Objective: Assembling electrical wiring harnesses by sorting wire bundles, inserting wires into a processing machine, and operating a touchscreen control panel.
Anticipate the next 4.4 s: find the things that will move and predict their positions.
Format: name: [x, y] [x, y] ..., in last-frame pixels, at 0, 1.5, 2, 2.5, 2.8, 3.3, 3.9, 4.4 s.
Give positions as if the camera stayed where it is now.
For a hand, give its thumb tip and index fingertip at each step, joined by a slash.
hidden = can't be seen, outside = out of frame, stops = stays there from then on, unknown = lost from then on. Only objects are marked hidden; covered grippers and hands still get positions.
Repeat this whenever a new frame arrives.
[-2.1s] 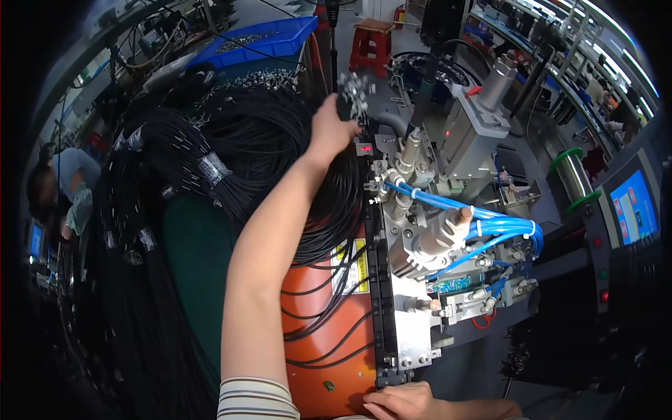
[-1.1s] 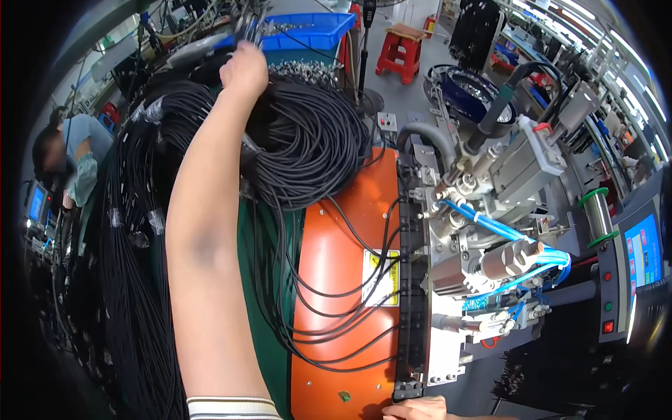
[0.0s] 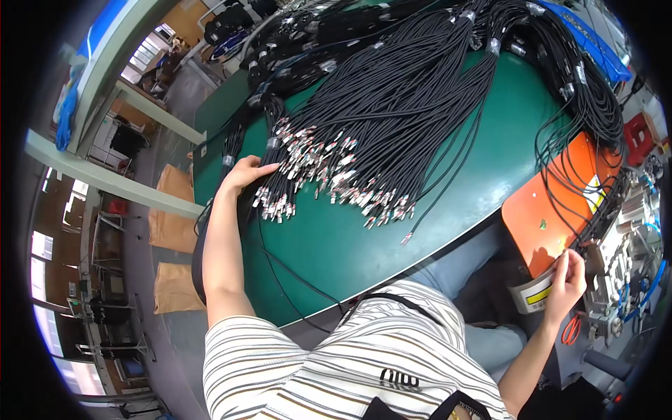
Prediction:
taped black cable bundle with colored wire ends: [233, 147] [305, 92] [364, 87] [590, 174] [588, 177] [600, 100] [570, 127] [571, 116]
left hand: [276, 168]/[258, 159] [248, 137]/[254, 136] outside [525, 147]/[517, 113] [507, 136]/[509, 108] outside [603, 122]/[591, 117] [573, 58]/[557, 45]
right hand: [564, 256]/[564, 252] [381, 106]/[386, 110] [290, 124]/[297, 123] [574, 212]/[553, 199] [549, 234]/[554, 224] [556, 131]/[550, 129] [544, 138]/[549, 160] [558, 170]/[551, 170]

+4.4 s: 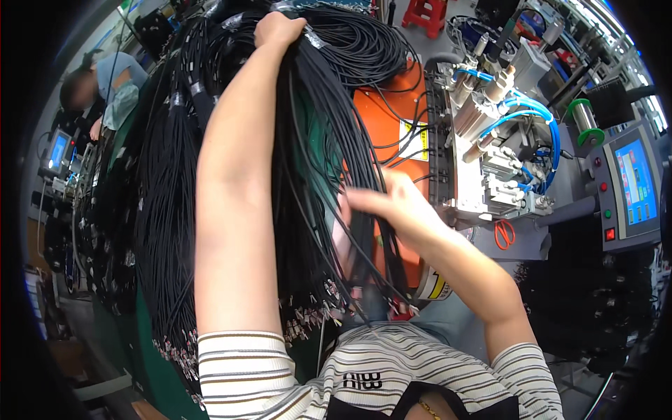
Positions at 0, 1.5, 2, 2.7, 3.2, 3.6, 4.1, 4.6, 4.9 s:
taped black cable bundle with colored wire ends: [331, 94] [394, 135] [381, 139] [396, 140] [392, 139] [390, 140] [394, 140] [381, 139] [381, 139]
left hand: [303, 22]/[281, 24] [343, 263]/[350, 248] [425, 248]/[442, 235] [441, 259]/[450, 240] [436, 264]/[451, 239] [437, 257]/[446, 241] [443, 263]/[449, 243] [426, 262]/[446, 235] [428, 260]/[447, 235]
right hand: [348, 193]/[344, 192] [440, 249]/[413, 236] [476, 252]/[454, 243] [468, 243]/[458, 232] [459, 245]/[460, 241] [463, 248]/[457, 236] [460, 248]/[455, 237] [455, 244]/[459, 244] [454, 244]/[457, 243]

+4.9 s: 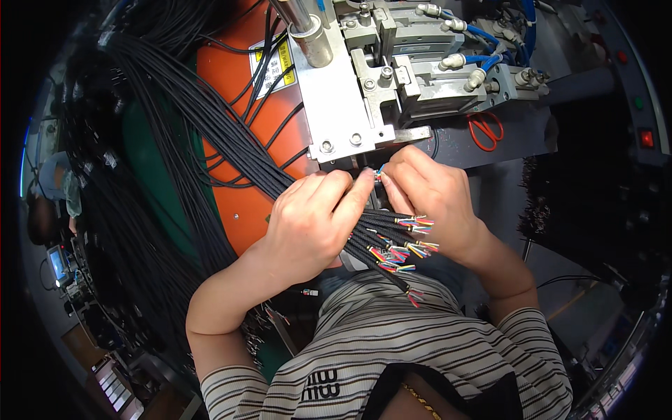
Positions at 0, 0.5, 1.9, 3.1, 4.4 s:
left hand: [349, 220]/[363, 176] [357, 210]/[368, 181] [353, 223]/[353, 186] [362, 198]/[355, 198] [348, 223]/[370, 182]
right hand: [385, 182]/[392, 178] [390, 179]/[390, 174] [385, 194]/[376, 178] [377, 208]/[375, 165] [384, 182]/[389, 177]

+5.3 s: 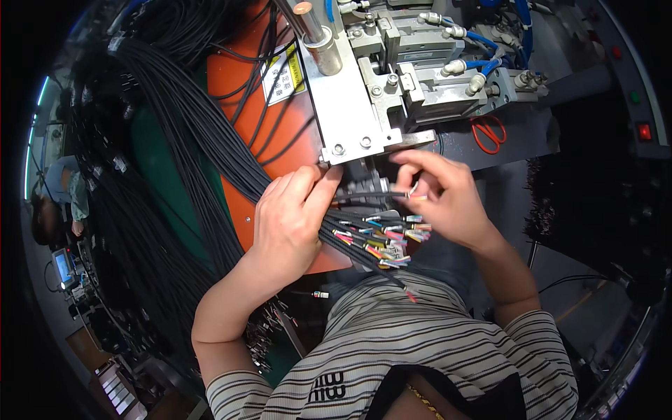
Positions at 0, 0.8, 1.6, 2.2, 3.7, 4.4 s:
left hand: [319, 206]/[334, 172] [367, 221]/[374, 191] [364, 219]/[364, 189] [353, 222]/[369, 176] [319, 205]/[331, 176] [354, 225]/[359, 187]
right hand: [398, 188]/[392, 168] [391, 184]/[384, 174] [394, 185]/[375, 179] [396, 184]/[406, 182] [403, 190]/[394, 162] [403, 198]/[390, 181]

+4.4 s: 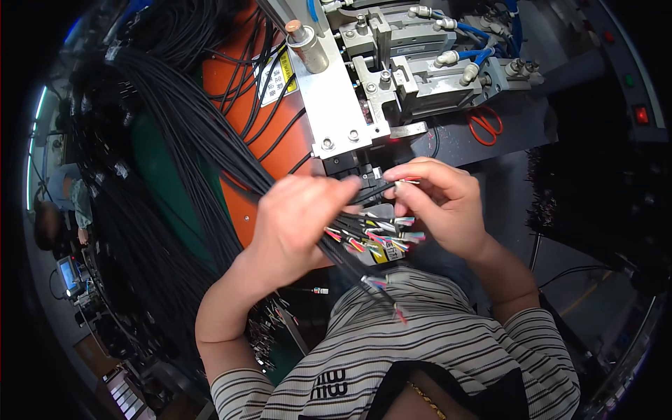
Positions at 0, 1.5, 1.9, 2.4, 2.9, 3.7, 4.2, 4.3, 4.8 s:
taped black cable bundle with colored wire ends: [197, 124] [201, 125] [200, 125] [200, 126] [202, 125] [201, 125] [201, 124] [198, 123] [181, 105]
left hand: [351, 222]/[354, 184] [362, 223]/[361, 185] [356, 218]/[354, 200] [361, 218]/[356, 200] [361, 234]/[369, 184] [359, 214]/[371, 177] [356, 216]/[370, 179] [353, 211]/[367, 173] [313, 207]/[325, 176]
right hand: [399, 194]/[385, 177] [391, 179]/[383, 173] [378, 194]/[378, 182] [381, 188]/[380, 184] [390, 181]/[394, 176] [386, 177]/[390, 171] [392, 176]/[392, 170] [391, 171]/[389, 166] [392, 170]/[396, 166]

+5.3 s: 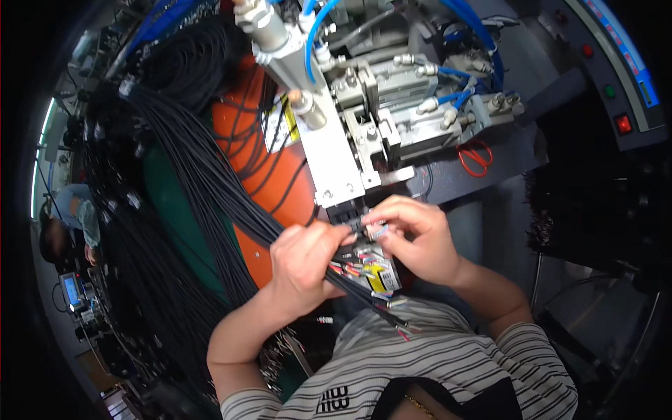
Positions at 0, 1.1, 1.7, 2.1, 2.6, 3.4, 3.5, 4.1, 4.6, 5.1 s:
taped black cable bundle with colored wire ends: [200, 157] [212, 163] [213, 166] stops
left hand: [352, 265]/[346, 231] [365, 255]/[356, 228] [352, 260]/[358, 228] [362, 259]/[359, 230] [359, 258]/[357, 234] [357, 253]/[364, 219] [353, 255]/[362, 215] [359, 246]/[370, 218] [327, 252]/[332, 222] [361, 259]/[361, 225]
right hand: [376, 231]/[366, 220] [383, 220]/[373, 211] [383, 238]/[367, 212] [386, 227]/[368, 217] [380, 229]/[365, 224] [384, 222]/[390, 218] [383, 219]/[391, 216] [387, 217]/[389, 213] [386, 213]/[386, 210] [381, 226]/[370, 219]

